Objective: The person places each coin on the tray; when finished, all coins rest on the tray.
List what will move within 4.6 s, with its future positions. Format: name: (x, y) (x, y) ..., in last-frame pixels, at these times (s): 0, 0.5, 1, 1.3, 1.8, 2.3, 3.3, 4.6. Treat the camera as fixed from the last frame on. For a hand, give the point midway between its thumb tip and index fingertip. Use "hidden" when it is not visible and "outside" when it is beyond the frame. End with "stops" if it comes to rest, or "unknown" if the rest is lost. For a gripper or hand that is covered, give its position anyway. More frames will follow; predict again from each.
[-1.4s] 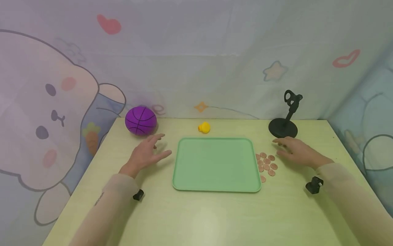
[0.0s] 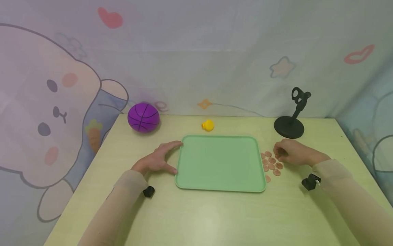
copper coin: (277, 156) (278, 156) (279, 157) (278, 156) (265, 150) (235, 148) (209, 147) (207, 146)
right hand: (270, 156) (272, 155) (270, 156) (270, 156) (258, 149) (230, 147) (206, 146) (227, 150)

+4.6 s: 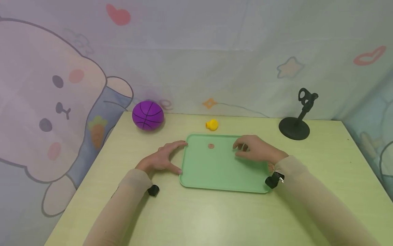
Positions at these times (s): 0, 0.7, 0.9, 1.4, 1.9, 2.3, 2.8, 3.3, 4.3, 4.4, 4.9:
right hand: (231, 150) (261, 148) (268, 149) (267, 153) (268, 154) (267, 153) (268, 154) (269, 153) stops

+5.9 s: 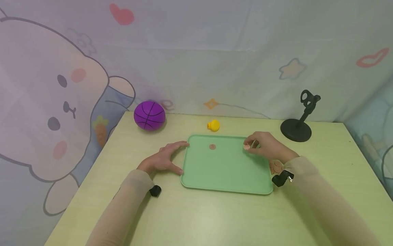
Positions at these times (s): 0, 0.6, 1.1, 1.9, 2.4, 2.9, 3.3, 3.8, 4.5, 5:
copper coin: (247, 147) (231, 147) (225, 148) stops
right hand: (240, 146) (226, 147) (222, 147) (221, 145) (236, 141) (259, 142) (268, 154) (269, 159) (268, 157) (268, 156)

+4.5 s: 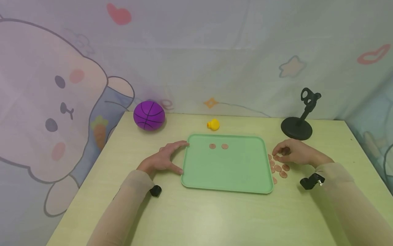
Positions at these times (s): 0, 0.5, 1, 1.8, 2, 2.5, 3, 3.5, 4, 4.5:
copper coin: (277, 158) (276, 156) (276, 156) (277, 156) (277, 155) (278, 155) (277, 155) (270, 149) (253, 146) (239, 147)
right hand: (269, 156) (269, 155) (271, 154) (269, 155) (270, 154) (269, 155) (269, 154) (263, 148) (246, 145) (234, 146)

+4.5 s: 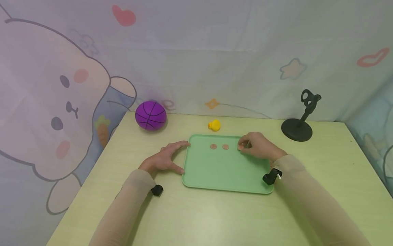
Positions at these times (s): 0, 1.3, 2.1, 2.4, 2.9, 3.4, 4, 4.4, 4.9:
right hand: (235, 147) (233, 145) (256, 143) (265, 145) (265, 153) stops

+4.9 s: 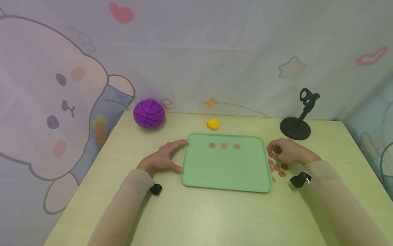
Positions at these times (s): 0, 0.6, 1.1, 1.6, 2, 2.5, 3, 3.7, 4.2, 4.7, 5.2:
copper coin: (271, 154) (271, 155) (272, 155) (273, 154) (275, 155) (276, 152) (267, 149) (245, 150) (227, 154) (218, 155) (214, 156)
right hand: (264, 153) (265, 153) (266, 154) (264, 153) (266, 154) (267, 151) (259, 148) (239, 150) (222, 154) (214, 155) (211, 154)

